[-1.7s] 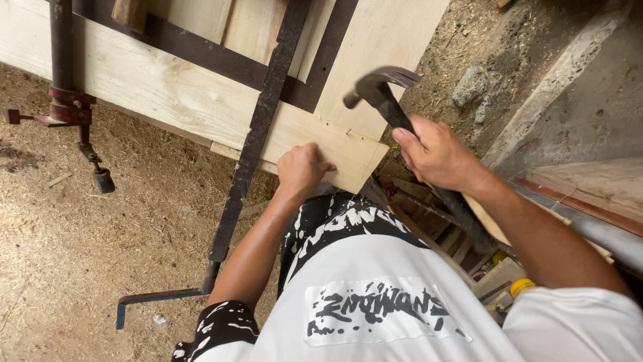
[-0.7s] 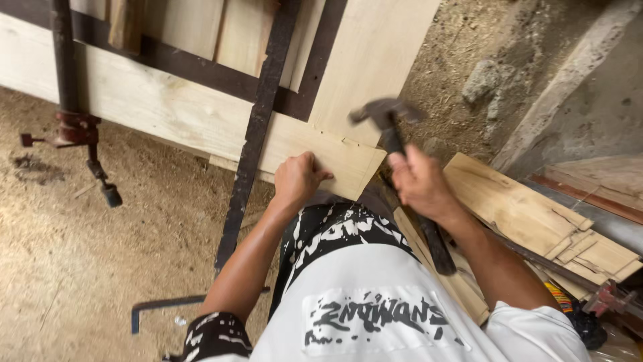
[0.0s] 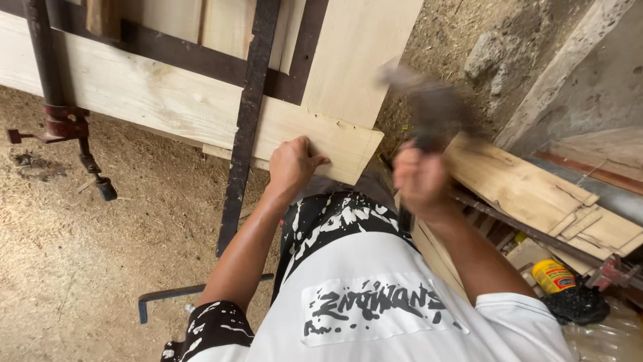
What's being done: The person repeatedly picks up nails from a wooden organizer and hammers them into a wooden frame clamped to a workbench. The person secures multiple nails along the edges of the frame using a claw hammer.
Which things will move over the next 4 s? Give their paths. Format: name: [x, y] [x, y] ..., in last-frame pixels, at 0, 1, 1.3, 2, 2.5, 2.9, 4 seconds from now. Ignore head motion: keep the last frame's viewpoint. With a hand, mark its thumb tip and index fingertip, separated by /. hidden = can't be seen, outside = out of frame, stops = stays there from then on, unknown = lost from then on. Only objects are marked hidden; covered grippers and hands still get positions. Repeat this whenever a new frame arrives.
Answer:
claw hammer with black handle: [424, 141] [370, 161] [408, 149] [354, 148] [403, 159] [387, 180] [389, 176]
left hand: [330, 161]/[310, 159] [319, 160]/[307, 156] [313, 162]/[305, 154] [283, 163]/[280, 160] outside outside outside
right hand: [399, 153]/[398, 156] [365, 170]/[372, 159] [390, 163]/[392, 163] [346, 157]/[354, 143] [389, 165]/[398, 156] [373, 185]/[383, 180] [376, 179]/[395, 165]

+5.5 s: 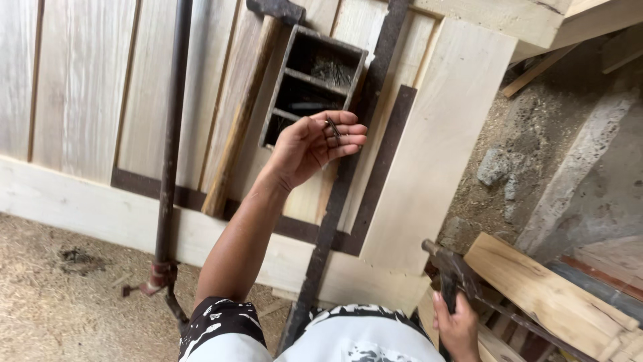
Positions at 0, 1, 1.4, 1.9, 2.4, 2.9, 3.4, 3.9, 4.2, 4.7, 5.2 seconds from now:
claw hammer with black handle: [449, 292] [480, 349] [471, 343] [469, 347] [473, 342] [491, 348] [486, 346] [479, 343] [447, 325] [441, 313] [448, 319]
small bunch of nails: [333, 130] [418, 332] [446, 341] [446, 359] [395, 291] [390, 272] [398, 277] [399, 281] [400, 280] hidden hidden
left hand: [324, 125]/[352, 116] [415, 324]/[416, 324] [442, 340]/[443, 335] [436, 356]/[439, 350] [397, 295]/[399, 289] [388, 277]/[389, 269] [397, 278]/[397, 272] [399, 282]/[400, 278] stops
right hand: [436, 297]/[436, 300] [459, 357]/[468, 356] [453, 354]/[460, 346] [452, 357]/[456, 350] [459, 349]/[465, 348] [480, 355]/[478, 349] [478, 352]/[476, 346] [473, 353]/[469, 335] [442, 331]/[447, 321] [437, 320]/[441, 313] [446, 321]/[450, 320]

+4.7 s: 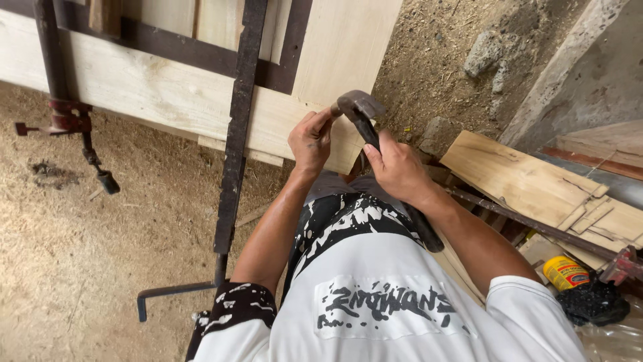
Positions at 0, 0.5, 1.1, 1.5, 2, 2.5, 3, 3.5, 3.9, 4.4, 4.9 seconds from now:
claw hammer with black handle: [373, 141] [376, 141] [404, 120] [392, 130] [402, 119] [416, 134] [385, 137] [355, 137] [353, 129] [391, 138] [368, 135]
small bunch of nails: hidden hidden hidden [302, 157] [294, 149] [290, 153] [311, 153] [333, 155] [335, 152] [311, 111] [314, 112]
left hand: [333, 119]/[335, 112] [331, 119]/[332, 111] [294, 160]/[302, 155] [301, 159]/[304, 146] [294, 151]/[292, 148] [288, 150]/[286, 145] [307, 154]/[306, 149] [326, 152]/[328, 150] [329, 153]/[330, 147] [309, 112]/[309, 108] [311, 112]/[311, 109]
right hand: [366, 147]/[375, 144] [373, 140]/[380, 145] [396, 143]/[399, 150] [387, 138]/[390, 150] [393, 148]/[397, 153] [391, 150]/[391, 157] [362, 157]/[370, 145] [338, 154]/[344, 146] [337, 149]/[344, 138] [373, 149]/[388, 145] [360, 144]/[361, 133]

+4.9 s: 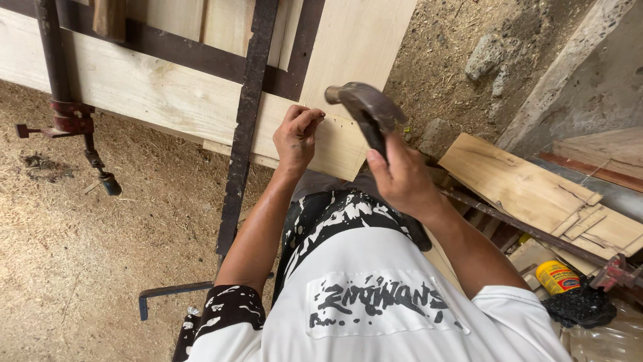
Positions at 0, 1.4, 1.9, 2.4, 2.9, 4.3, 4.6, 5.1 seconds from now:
claw hammer with black handle: [379, 143] [409, 125] [393, 134] [356, 152] [351, 163] outside outside outside
small bunch of nails: [323, 116] hidden hidden hidden hidden outside outside outside
left hand: [319, 115]/[319, 112] [309, 132]/[292, 122] [306, 144]/[291, 133] [306, 144]/[291, 132] [294, 139]/[287, 124] outside outside outside
right hand: [371, 152]/[372, 140] [378, 143]/[380, 145] [368, 150]/[373, 151] [352, 153]/[361, 161] [352, 165]/[360, 163] outside outside outside

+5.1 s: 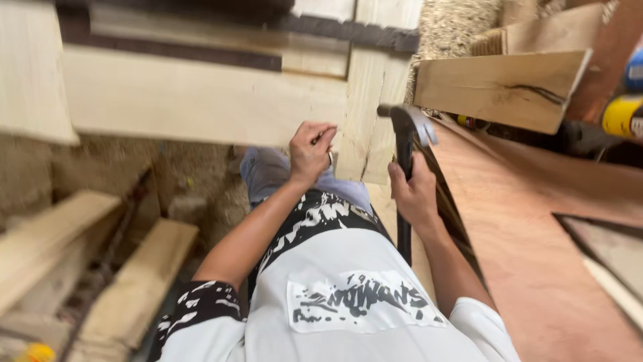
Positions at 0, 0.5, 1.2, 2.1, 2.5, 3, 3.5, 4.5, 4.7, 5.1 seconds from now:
claw hammer with black handle: [405, 159] [408, 148] [389, 142] [382, 140] [378, 143] [372, 137] [382, 139] [410, 146] [407, 149] [400, 155]
left hand: [332, 136]/[332, 132] [343, 136]/[340, 131] [346, 137]/[341, 135] [347, 137]/[344, 137] [332, 169]/[320, 169] [334, 162]/[336, 161] [330, 160]/[329, 157] [332, 161]/[328, 161] [305, 149]/[306, 147] outside
right hand: [393, 168]/[397, 170] [400, 157]/[408, 150] [387, 152]/[399, 141] [384, 152]/[396, 143] [378, 153]/[388, 142] [377, 155]/[389, 147] [379, 142]/[389, 131] [412, 158]/[419, 140] [408, 166]/[410, 147] [396, 169]/[408, 167]

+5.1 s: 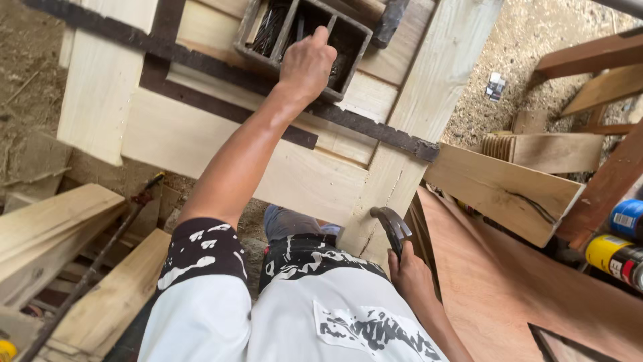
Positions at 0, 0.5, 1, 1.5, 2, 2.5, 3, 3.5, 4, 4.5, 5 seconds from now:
claw hammer with black handle: [398, 241] [393, 244] [393, 246] [409, 234] [440, 206] [422, 204] [401, 201] [394, 207] [395, 206] [392, 203] [398, 204]
small steel nail: hidden hidden [339, 58] [336, 175] [363, 194] [364, 193] [364, 194] [363, 193] hidden hidden hidden
left hand: [326, 57]/[324, 61] [330, 63]/[332, 55] [338, 73]/[336, 70] [335, 162]/[338, 160] [363, 194]/[365, 191] [366, 195]/[367, 190] [364, 196]/[365, 192] [363, 196]/[363, 195] [364, 195]/[366, 196] [343, 222]/[335, 219] [344, 219]/[342, 214]
right hand: [391, 253]/[402, 254] [384, 252]/[396, 243] [385, 252]/[394, 250] [405, 243]/[410, 251] [434, 212]/[443, 220] [420, 215]/[430, 207] [403, 212]/[415, 205] [395, 217]/[408, 208] [394, 217]/[410, 208] [393, 217]/[407, 209] [399, 209]/[408, 199]

